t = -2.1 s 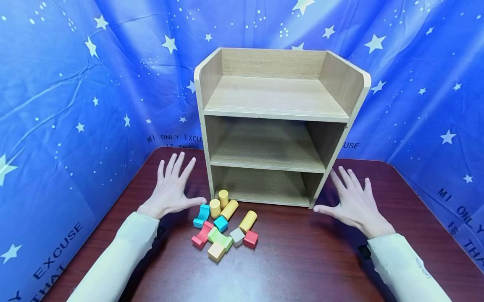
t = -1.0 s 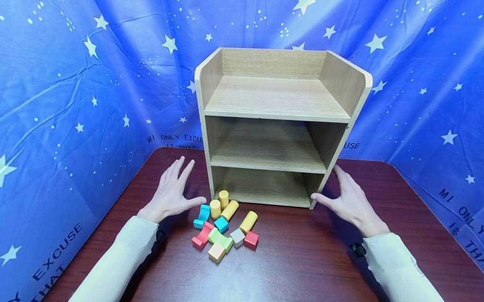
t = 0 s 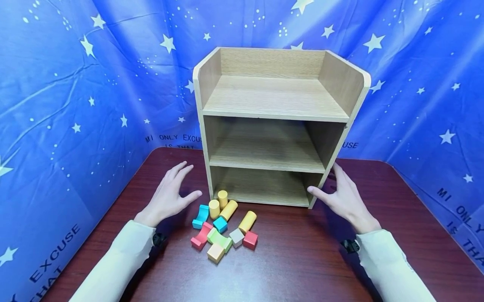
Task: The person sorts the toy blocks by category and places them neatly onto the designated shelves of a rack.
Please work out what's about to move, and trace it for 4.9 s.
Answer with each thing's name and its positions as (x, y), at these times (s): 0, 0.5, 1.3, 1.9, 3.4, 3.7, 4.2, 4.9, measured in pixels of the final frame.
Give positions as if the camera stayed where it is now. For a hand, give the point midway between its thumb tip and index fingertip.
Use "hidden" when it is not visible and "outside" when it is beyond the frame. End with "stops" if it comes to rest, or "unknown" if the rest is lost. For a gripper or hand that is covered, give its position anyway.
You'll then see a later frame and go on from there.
left hand: (199, 180) (201, 183) (210, 188) (219, 193) (209, 204) (206, 208) (205, 212) (206, 216)

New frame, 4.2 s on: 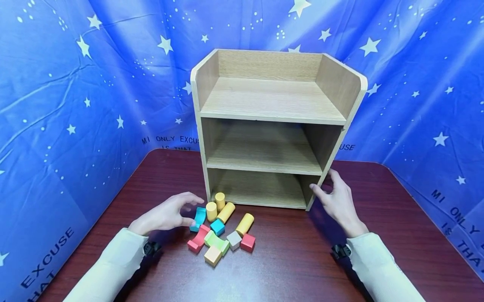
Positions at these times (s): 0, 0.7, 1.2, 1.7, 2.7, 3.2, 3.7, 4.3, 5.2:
teal arch block: (198, 220) (198, 220) (199, 220) (196, 219) (196, 216) (197, 214) (197, 214) (196, 214) (194, 201)
left hand: (202, 214) (203, 218) (203, 219) (202, 220) (200, 216) (202, 215) (202, 215) (201, 215) (200, 201)

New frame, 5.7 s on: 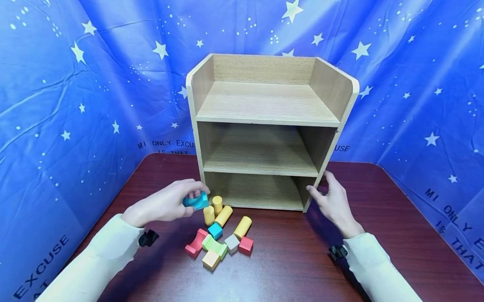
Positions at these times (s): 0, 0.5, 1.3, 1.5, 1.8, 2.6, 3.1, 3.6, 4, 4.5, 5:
teal arch block: (197, 201) (208, 191) (235, 168) (243, 161) (255, 152) (286, 129) (302, 119) (305, 114) (310, 114) stops
left hand: (204, 202) (216, 192) (244, 168) (252, 161) (264, 152) (295, 127) (309, 115) (312, 110) (314, 110) (315, 107) (316, 105)

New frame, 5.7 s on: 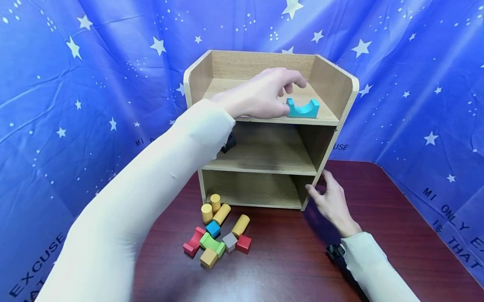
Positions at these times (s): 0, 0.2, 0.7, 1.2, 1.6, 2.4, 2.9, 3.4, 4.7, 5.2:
left hand: (300, 95) (288, 100) (260, 119) (244, 146) (233, 166) (218, 190) (216, 203) (211, 213) (205, 238) (204, 242)

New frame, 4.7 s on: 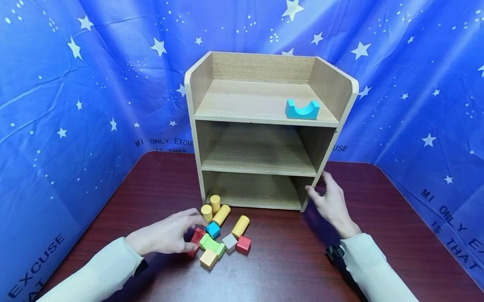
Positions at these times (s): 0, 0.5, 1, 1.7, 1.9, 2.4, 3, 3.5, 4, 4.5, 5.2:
red arch block: (196, 240) (196, 240) (196, 240) (195, 240) (195, 238) (193, 238) (193, 238) (192, 238) (191, 237) (190, 234) (193, 221)
left hand: (205, 239) (204, 243) (202, 246) (200, 246) (200, 244) (197, 243) (197, 242) (196, 241) (195, 240) (193, 237) (198, 222)

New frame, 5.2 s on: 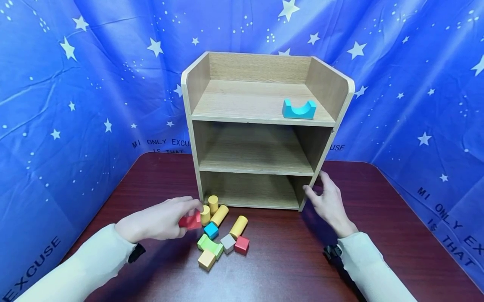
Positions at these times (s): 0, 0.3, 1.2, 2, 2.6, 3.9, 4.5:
red arch block: (191, 221) (195, 217) (210, 207) (224, 195) (231, 182) (249, 149) (256, 129)
left hand: (196, 223) (201, 218) (216, 211) (230, 197) (237, 182) (256, 149) (263, 127)

